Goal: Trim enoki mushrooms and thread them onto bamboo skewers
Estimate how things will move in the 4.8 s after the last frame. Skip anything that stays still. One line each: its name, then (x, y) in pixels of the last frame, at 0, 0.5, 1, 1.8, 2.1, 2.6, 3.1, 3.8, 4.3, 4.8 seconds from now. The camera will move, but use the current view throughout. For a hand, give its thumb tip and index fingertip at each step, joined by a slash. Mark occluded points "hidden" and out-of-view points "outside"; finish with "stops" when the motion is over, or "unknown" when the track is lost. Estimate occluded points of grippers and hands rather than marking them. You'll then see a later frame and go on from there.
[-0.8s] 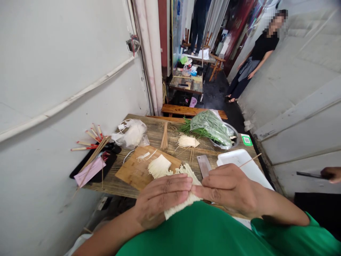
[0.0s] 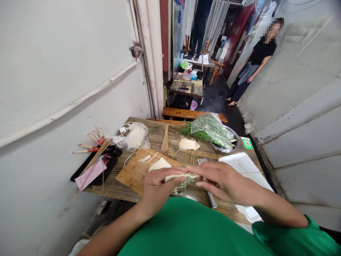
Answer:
enoki mushroom bunch on a bamboo skewer: (182, 181) (181, 176) (182, 176) (181, 170) (182, 170) (182, 174) (183, 171) (181, 171) (182, 173) (182, 176)
left hand: (185, 179)/(187, 176) (182, 166)/(184, 165) (185, 168)/(187, 166) (179, 162)/(183, 157) (179, 161)/(184, 157) (182, 164)/(186, 161) (180, 161)/(183, 154) (178, 161)/(183, 156) (177, 162)/(182, 159) (178, 164)/(183, 160)
right hand: (201, 183)/(188, 173) (198, 167)/(196, 173) (198, 169)/(196, 175) (197, 162)/(195, 169) (198, 162)/(197, 170) (198, 165)/(197, 173) (197, 161)/(197, 169) (195, 162)/(197, 174) (196, 164)/(196, 175) (197, 166)/(195, 175)

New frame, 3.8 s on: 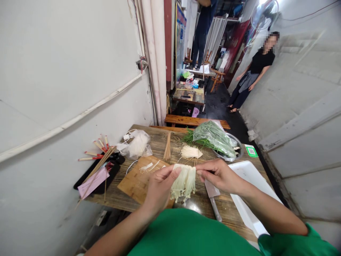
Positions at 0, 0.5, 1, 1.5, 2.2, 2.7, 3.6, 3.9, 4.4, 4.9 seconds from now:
right hand: (198, 172)/(200, 184) (199, 174)/(199, 185) (200, 176)/(198, 185) (200, 176)/(193, 181) (199, 174)/(200, 184) (198, 174)/(197, 184) (196, 173)/(199, 184) (196, 171)/(199, 181) (202, 174)/(195, 173) (204, 175)/(196, 177)

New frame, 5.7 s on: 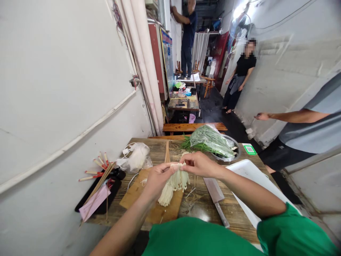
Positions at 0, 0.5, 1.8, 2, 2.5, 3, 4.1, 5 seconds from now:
enoki mushroom bunch on a bamboo skewer: (180, 177) (177, 173) (178, 174) (178, 172) (179, 168) (178, 174) (174, 161) (187, 154)
left hand: (178, 167)/(180, 163) (176, 164)/(178, 160) (176, 161)/(178, 160) (177, 160)/(178, 159) (178, 161)/(179, 158) (178, 162)/(178, 162) (167, 158)/(169, 157) (185, 152)/(184, 147)
right hand: (181, 169)/(180, 167) (179, 164)/(181, 165) (178, 163)/(182, 165) (179, 163)/(181, 164) (181, 160)/(178, 160) (182, 162)/(176, 163) (166, 185)/(163, 183) (174, 178)/(171, 177)

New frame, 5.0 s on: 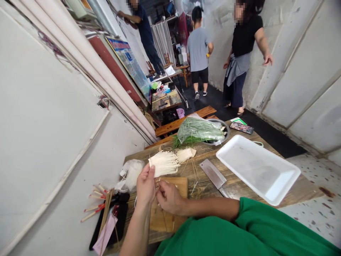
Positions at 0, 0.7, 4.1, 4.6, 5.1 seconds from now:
enoki mushroom bunch on a bamboo skewer: (164, 163) (162, 166) hidden (174, 175) (156, 186)

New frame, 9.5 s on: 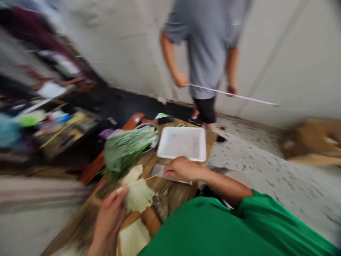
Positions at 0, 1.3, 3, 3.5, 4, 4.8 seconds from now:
enoki mushroom bunch on a bamboo skewer: (139, 195) (73, 250) (128, 190) stops
left hand: (125, 191)/(129, 188) outside outside outside outside (135, 245)/(114, 255)
right hand: (164, 176)/(165, 177) (96, 234)/(105, 228) unknown

